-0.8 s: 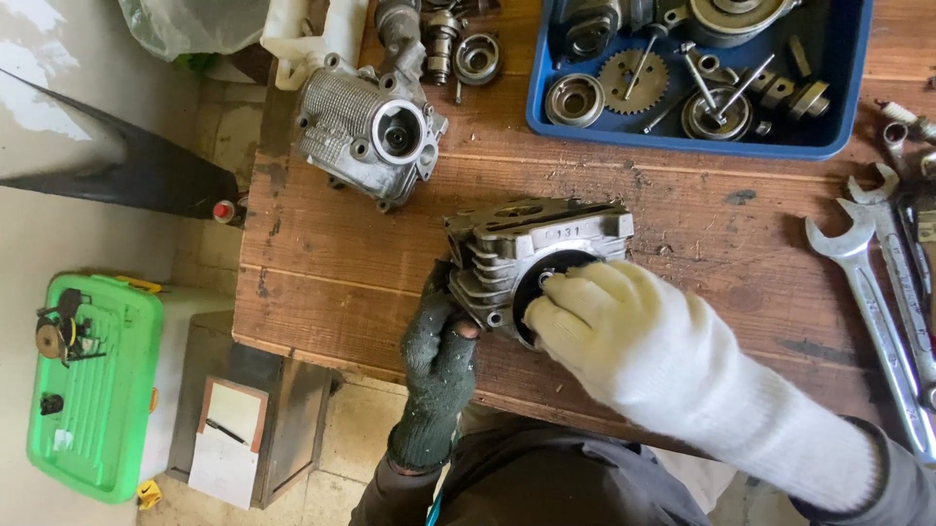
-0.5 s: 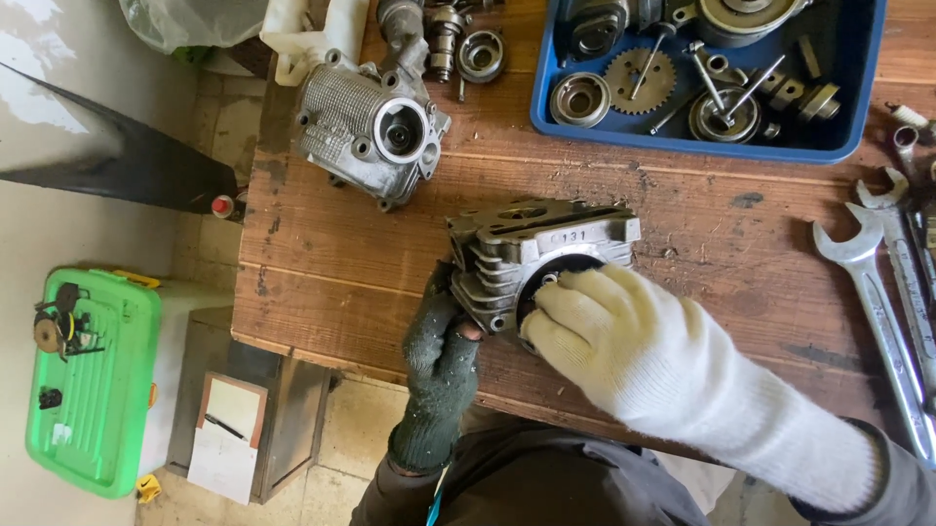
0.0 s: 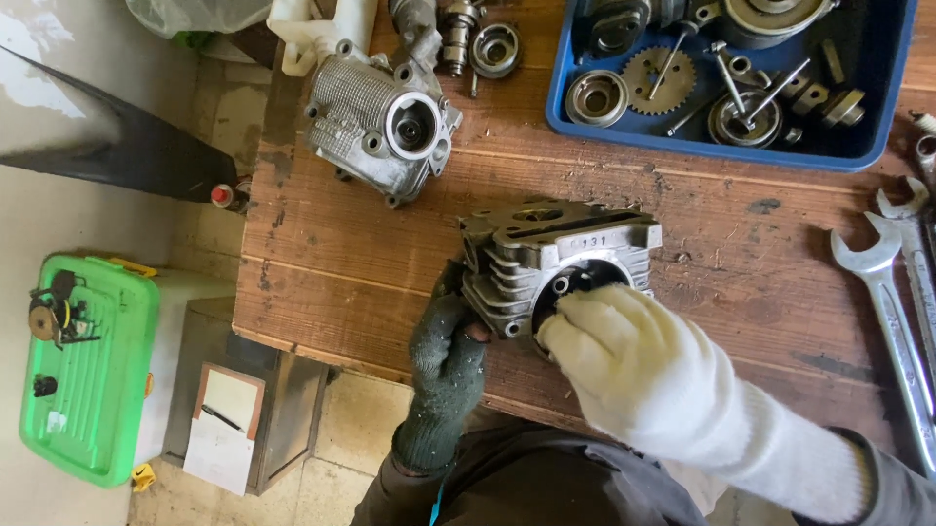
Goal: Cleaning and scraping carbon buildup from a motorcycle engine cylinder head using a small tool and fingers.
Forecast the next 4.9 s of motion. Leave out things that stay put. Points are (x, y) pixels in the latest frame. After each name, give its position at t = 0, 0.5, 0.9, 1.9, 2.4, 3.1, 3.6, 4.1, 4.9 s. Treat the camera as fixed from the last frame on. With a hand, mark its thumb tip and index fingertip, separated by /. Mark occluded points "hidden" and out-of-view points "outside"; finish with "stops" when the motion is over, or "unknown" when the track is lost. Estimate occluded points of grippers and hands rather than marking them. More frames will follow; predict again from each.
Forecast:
small thin metal scraper: hidden hidden hidden hidden (621, 304) (626, 389) (639, 387) (662, 382) hidden
left hand: (480, 320)/(479, 287) (476, 322)/(482, 286) (479, 322)/(484, 289) (478, 323)/(485, 291) (478, 322)/(482, 282) (475, 323)/(481, 292) (481, 329)/(479, 299) (482, 327)/(485, 303) (477, 325)/(484, 306)
right hand: (572, 326)/(551, 331) (554, 322)/(550, 324) (555, 336)/(545, 331) (570, 319)/(548, 325) (651, 311)/(664, 325) (652, 412)/(669, 408) (657, 397)/(674, 400) (672, 395)/(691, 395) (621, 317)/(616, 314)

